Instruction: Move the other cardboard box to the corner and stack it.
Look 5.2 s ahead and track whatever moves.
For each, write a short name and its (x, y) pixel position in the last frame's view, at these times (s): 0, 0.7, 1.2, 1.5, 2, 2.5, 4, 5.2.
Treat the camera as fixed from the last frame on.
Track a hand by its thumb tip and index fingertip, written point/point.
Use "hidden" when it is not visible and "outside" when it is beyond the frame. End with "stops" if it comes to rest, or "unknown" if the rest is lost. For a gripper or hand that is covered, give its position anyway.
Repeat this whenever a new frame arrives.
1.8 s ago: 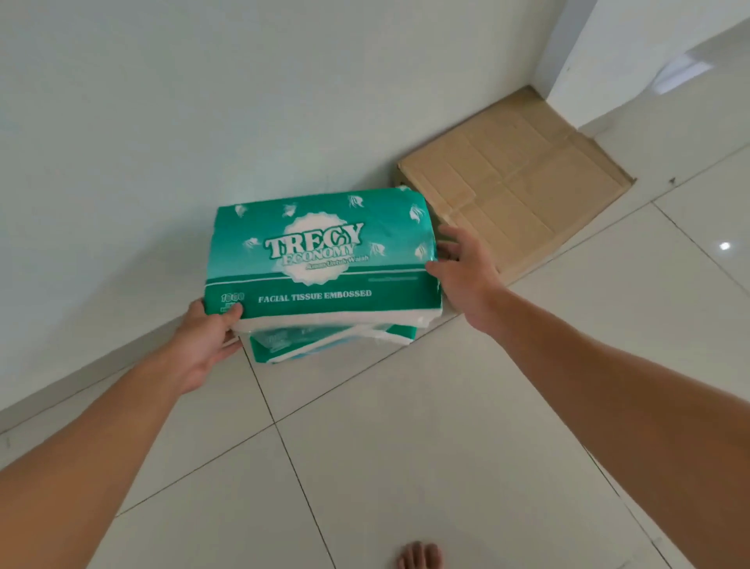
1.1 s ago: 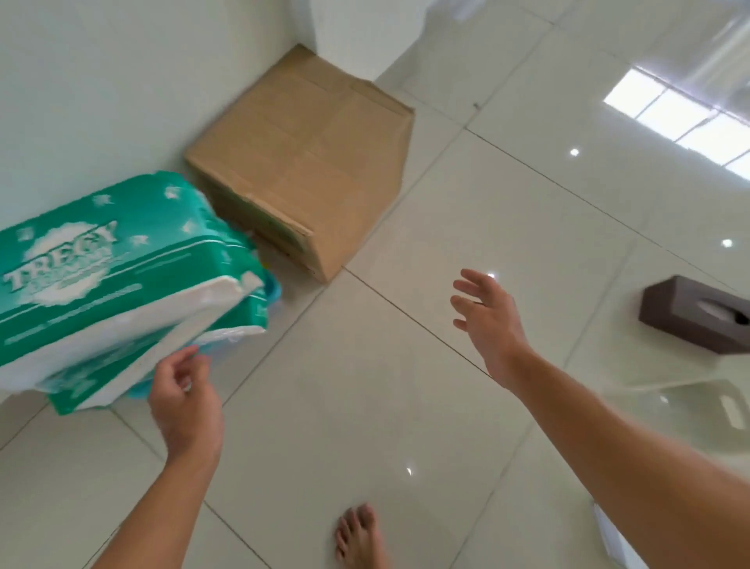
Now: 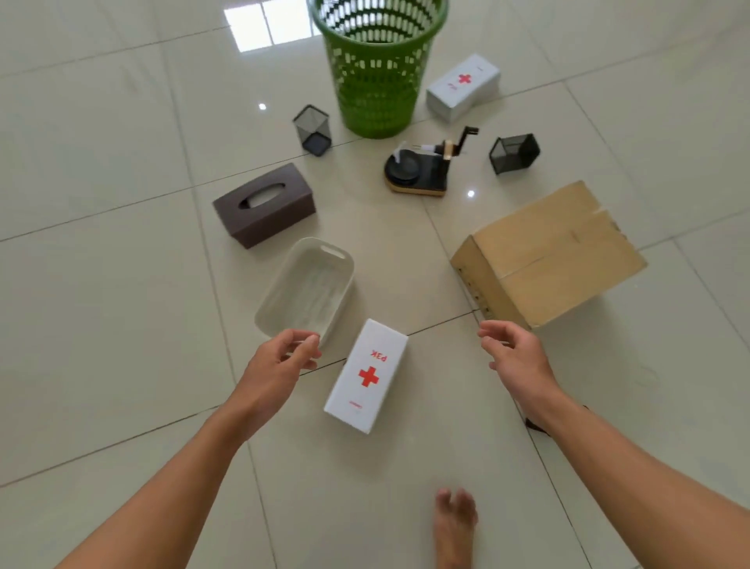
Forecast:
small taped cardboard box: (551, 258) (551, 258) (551, 258) (551, 258) (525, 269) (512, 281) outside outside
left hand: (313, 337)/(322, 340) (464, 301)/(465, 307) (484, 301)/(486, 307) (526, 283)/(480, 287) (507, 293)/(500, 253) (463, 299)/(473, 279) outside outside
right hand: (486, 339)/(478, 327) (529, 316)/(526, 337) (524, 320)/(518, 334) (567, 283)/(571, 298) (613, 283)/(648, 284) (609, 290)/(607, 287) outside outside

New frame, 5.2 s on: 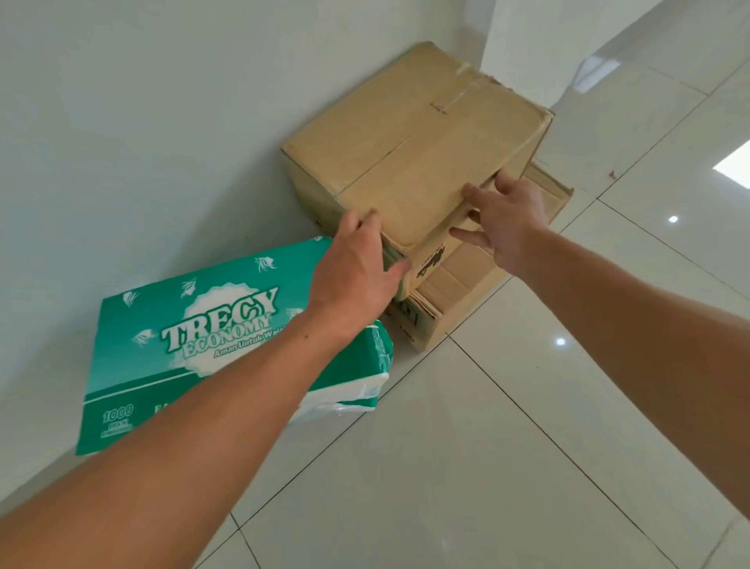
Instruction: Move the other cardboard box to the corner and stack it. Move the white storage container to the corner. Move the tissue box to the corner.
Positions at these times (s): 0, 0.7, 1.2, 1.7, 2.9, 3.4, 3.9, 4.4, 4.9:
small taped cardboard box: (416, 152) (425, 141) (426, 133) (398, 258) stops
white plastic storage container: outside outside outside outside outside outside (626, 483) (381, 448) (357, 425)
left hand: (413, 253)/(380, 206) (417, 225)/(393, 189) (417, 207)/(398, 182) (519, 248)/(505, 228) outside outside (591, 500)/(591, 488) outside outside
right hand: (466, 192)/(472, 178) (447, 202)/(496, 164) (436, 205)/(462, 187) (569, 272)/(569, 263) outside outside (749, 543)/(732, 518) (578, 496)/(572, 477) (599, 524)/(589, 511)

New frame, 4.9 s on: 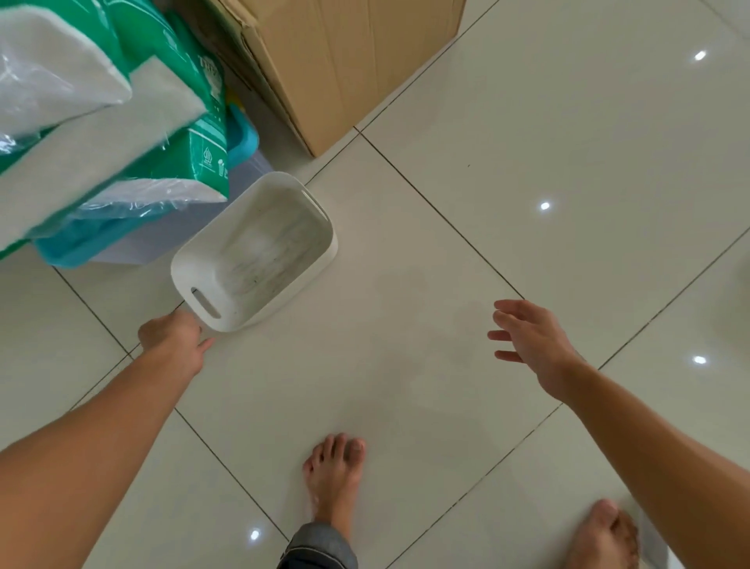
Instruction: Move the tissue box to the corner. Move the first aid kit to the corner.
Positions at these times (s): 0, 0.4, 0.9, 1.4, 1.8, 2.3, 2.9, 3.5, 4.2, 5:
brown tissue box: outside outside outside outside outside (624, 290) (470, 221) (400, 135) (411, 152) (411, 152)
left hand: (335, 416)/(329, 409) (339, 342)/(339, 336) (563, 325)/(558, 317) (638, 355)/(600, 307) (664, 337)/(605, 302) (674, 306)/(585, 288) (458, 249)/(446, 254) (365, 159)/(367, 184) (586, 296)/(580, 299) outside
right hand: (499, 315)/(493, 306) (553, 316)/(547, 304) outside outside outside (663, 334)/(661, 293) (585, 281)/(615, 257) (554, 350)/(572, 325) (747, 426)/outside unknown

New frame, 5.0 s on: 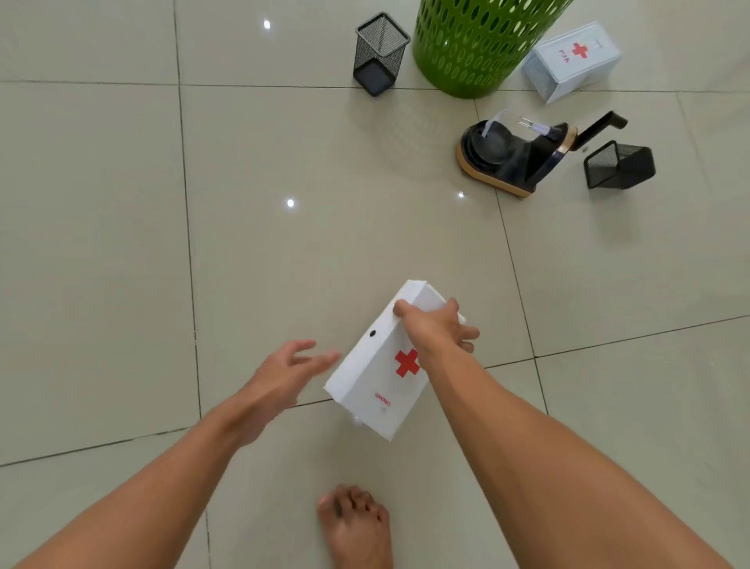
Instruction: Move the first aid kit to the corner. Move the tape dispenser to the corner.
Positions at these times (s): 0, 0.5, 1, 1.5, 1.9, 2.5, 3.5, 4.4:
white first aid kit: (360, 361) (287, 309) outside outside outside stops
black and gold tape dispenser with crank: (521, 155) (521, 155) (521, 155) (521, 155) (521, 155) (521, 155) (453, 184) outside
left hand: (336, 351)/(320, 343) (223, 368)/(223, 359) outside outside outside (328, 200)/(327, 195) (364, 235)/(366, 236) outside

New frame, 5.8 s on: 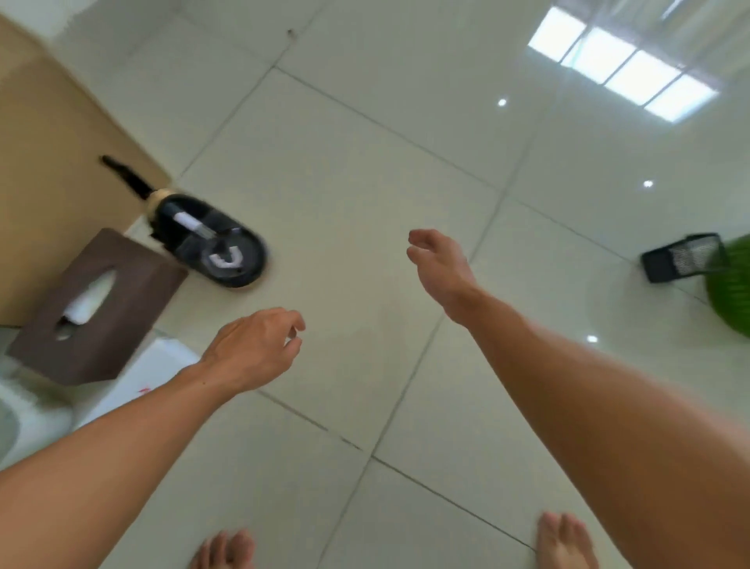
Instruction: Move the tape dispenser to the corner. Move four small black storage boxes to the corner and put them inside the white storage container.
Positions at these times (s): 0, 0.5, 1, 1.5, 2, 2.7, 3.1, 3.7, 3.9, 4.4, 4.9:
black mesh pen holder: (683, 258) (683, 258) (683, 258) (685, 259) (702, 299) (499, 340) (327, 375) (181, 453) (79, 525) outside outside
black mesh pen holder: outside outside outside outside outside (615, 375) (425, 373) (242, 441) (138, 505) outside outside
left hand: (297, 333)/(303, 324) (587, 300)/(585, 300) (712, 294)/(704, 267) (699, 280)/(692, 275) (721, 309)/(715, 307) (499, 367)/(508, 358) (313, 418)/(323, 403) (153, 501)/(164, 484) outside outside outside
right hand: (415, 250)/(411, 233) (740, 322)/(726, 308) outside outside outside (647, 397)/(651, 393) (457, 387)/(457, 384) (272, 450)/(271, 445) (178, 503)/(168, 500) outside outside

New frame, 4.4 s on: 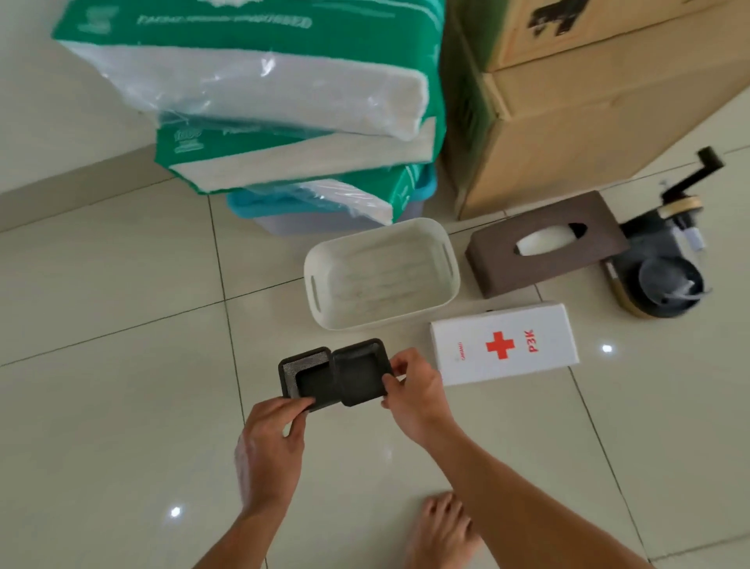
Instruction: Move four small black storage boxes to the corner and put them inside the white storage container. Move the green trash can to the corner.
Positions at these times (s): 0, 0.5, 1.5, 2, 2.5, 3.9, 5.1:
black mesh pen holder: (308, 379) (313, 388) hidden hidden hidden (303, 408) hidden
black mesh pen holder: hidden hidden outside outside outside (372, 438) hidden
left hand: (302, 421)/(309, 401) (311, 429)/(311, 402) outside outside outside (249, 357)/(260, 355) outside
right hand: (393, 379)/(389, 372) (404, 367)/(408, 353) outside outside outside (360, 445)/(444, 439) unknown

